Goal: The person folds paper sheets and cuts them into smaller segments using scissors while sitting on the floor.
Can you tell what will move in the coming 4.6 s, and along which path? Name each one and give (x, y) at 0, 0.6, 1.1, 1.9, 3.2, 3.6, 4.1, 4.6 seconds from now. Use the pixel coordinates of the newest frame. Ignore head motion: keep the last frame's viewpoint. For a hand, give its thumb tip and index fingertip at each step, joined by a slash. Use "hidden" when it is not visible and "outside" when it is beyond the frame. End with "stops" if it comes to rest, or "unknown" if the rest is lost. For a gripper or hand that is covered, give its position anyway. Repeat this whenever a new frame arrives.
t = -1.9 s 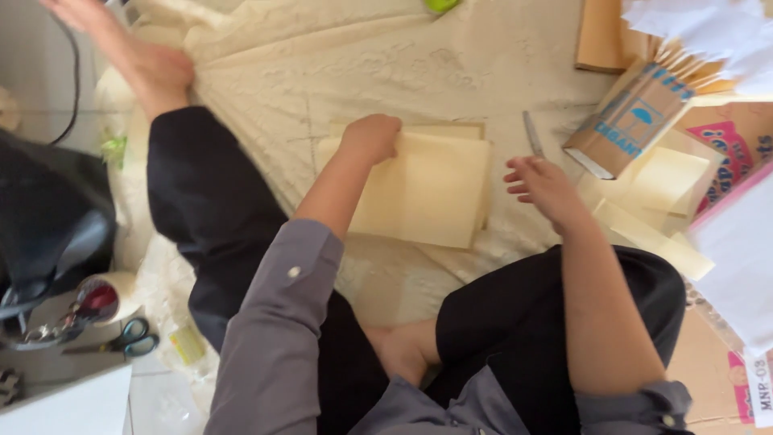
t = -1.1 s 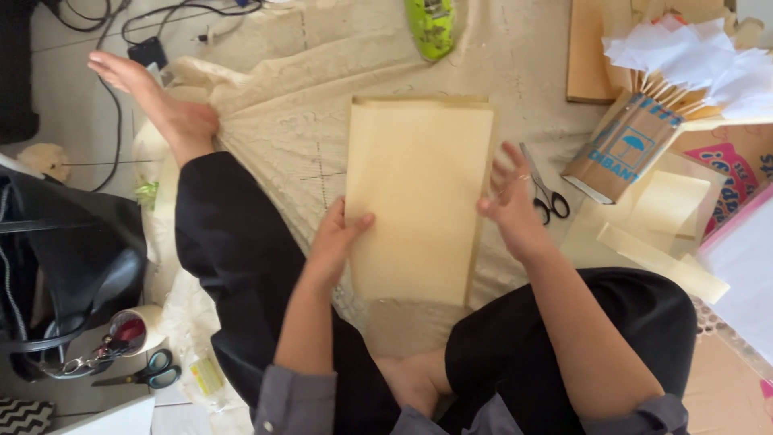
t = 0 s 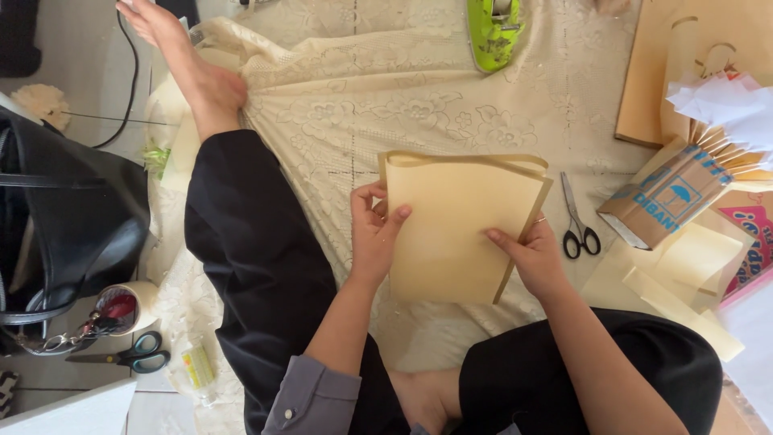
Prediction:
stack of folded cream paper sheets: (457, 228) (457, 226) (455, 232) (456, 236) (461, 251) (473, 246) (484, 233) (471, 227)
left hand: (406, 203)/(379, 190) (402, 202)/(389, 196) (406, 200)/(376, 188) (407, 200)/(402, 191) (418, 208)/(404, 203) (439, 228)/(422, 202) (443, 234)/(432, 223) (428, 230)/(417, 223)
right hand: (484, 232)/(502, 205) (500, 225)/(508, 203) (521, 208)/(506, 216) (522, 209)/(507, 216) (534, 206)/(533, 209) (553, 198)/(553, 203) (556, 180)/(558, 184) (531, 175)/(531, 180)

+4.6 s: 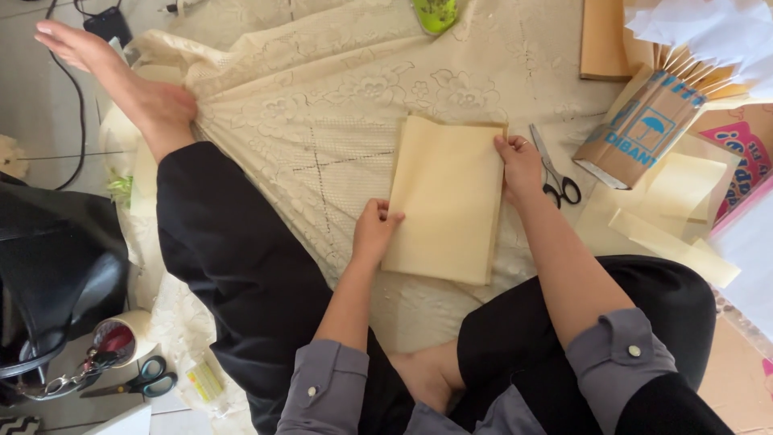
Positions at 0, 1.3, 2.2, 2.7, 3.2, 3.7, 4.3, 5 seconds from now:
stack of folded cream paper sheets: (446, 202) (441, 197) (440, 197) (442, 198) (435, 204) (428, 210) (457, 300) (469, 310)
left hand: (402, 213)/(390, 207) (445, 234)/(420, 194) (449, 236)/(422, 195) (450, 239)/(424, 197) (450, 241)/(420, 199) (401, 209)/(344, 186) (409, 307)/(400, 290) (415, 313)/(406, 289)
right hand: (498, 136)/(499, 141) (497, 136)/(519, 119) (481, 254)/(488, 241) (482, 257)/(490, 240) (476, 203)/(494, 195) (476, 211)/(481, 206) (515, 263)/(520, 248) (547, 243)/(542, 255)

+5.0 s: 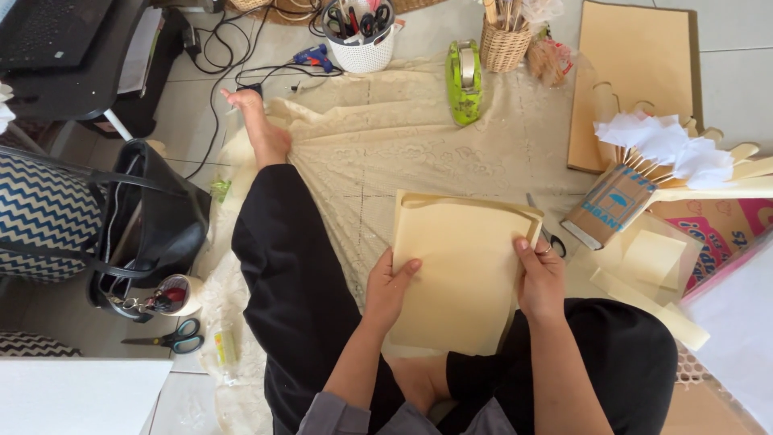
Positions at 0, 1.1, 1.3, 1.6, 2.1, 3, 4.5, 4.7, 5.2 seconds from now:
stack of folded cream paper sheets: (460, 274) (461, 276) (462, 276) (463, 278) (456, 254) (460, 232) (448, 228) (451, 225) (454, 215)
left hand: (420, 258)/(417, 248) (409, 256)/(407, 257) (414, 258)/(392, 235) (415, 249)/(414, 252) (406, 225)/(406, 226) (436, 221)/(430, 216) (421, 225)/(415, 223) (425, 223)/(419, 221) (431, 214)/(426, 211)
right hand: (522, 237)/(518, 247) (525, 240)/(522, 248) (530, 241)/(529, 249) (532, 241)/(529, 245) (510, 204)/(512, 206) (508, 199)/(517, 199) (480, 219)/(484, 222) (482, 215)/(486, 219) (482, 196)/(484, 189)

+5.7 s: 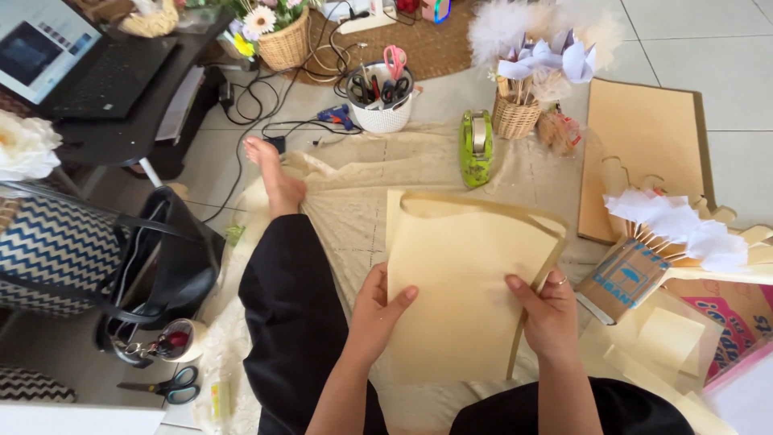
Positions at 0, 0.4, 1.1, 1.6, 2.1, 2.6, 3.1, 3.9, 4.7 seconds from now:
stack of folded cream paper sheets: (465, 288) (464, 300) (471, 306) (491, 266) (463, 281) (446, 283) stops
left hand: (416, 287)/(408, 265) (416, 286)/(410, 280) (421, 296)/(413, 284) (411, 305)/(398, 293) (406, 270)/(387, 254) (467, 293)/(450, 260) stops
right hand: (511, 279)/(517, 262) (524, 290)/(528, 273) (541, 287)/(541, 277) (552, 265)/(555, 267) (499, 302)/(510, 302) (474, 305)/(482, 310) (501, 308)/(518, 308) (514, 312)/(517, 312) (467, 297)/(473, 279)

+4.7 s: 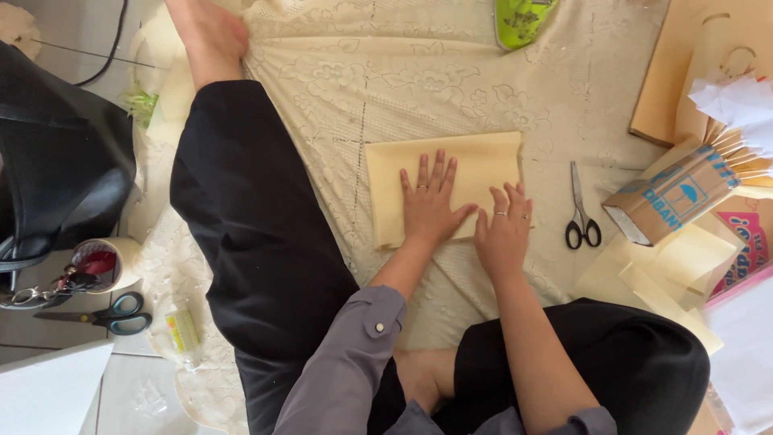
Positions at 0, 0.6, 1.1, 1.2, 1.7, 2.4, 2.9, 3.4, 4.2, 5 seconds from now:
left hand: (477, 206)/(455, 160) (465, 201)/(457, 163) (474, 209)/(458, 162) (476, 209)/(458, 162) (463, 209)/(460, 163) (475, 207)/(458, 163) (459, 183)/(455, 155) (431, 186)/(407, 148) (435, 189)/(410, 150) (423, 182)/(410, 151)
right hand: (479, 211)/(491, 190) (446, 187)/(454, 161) (463, 168)/(473, 138) (464, 167)/(474, 137) (436, 192)/(447, 157) (464, 173)/(466, 147) (465, 172)/(471, 142) (467, 173)/(471, 142) (435, 205)/(442, 170) (411, 183)/(421, 148)

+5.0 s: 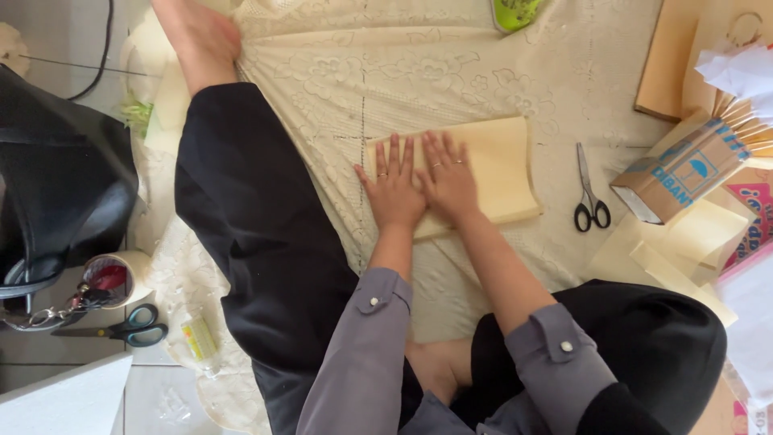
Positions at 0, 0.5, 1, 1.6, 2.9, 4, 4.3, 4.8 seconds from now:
stack of folded cream paper sheets: (452, 178) (452, 178) (451, 179) (454, 160) (448, 176) stops
left hand: (427, 172)/(412, 141) (438, 175)/(413, 140) (441, 137)/(435, 119) (415, 156)/(398, 151) (413, 179)/(395, 156) (432, 183)/(410, 151) (432, 185)/(410, 151) (409, 151)/(399, 117)
right hand: (415, 174)/(424, 138) (487, 148)/(506, 115) (486, 148)/(511, 114) (631, 127)/(684, 103) (436, 201)/(454, 164) (440, 210)/(463, 172) stops

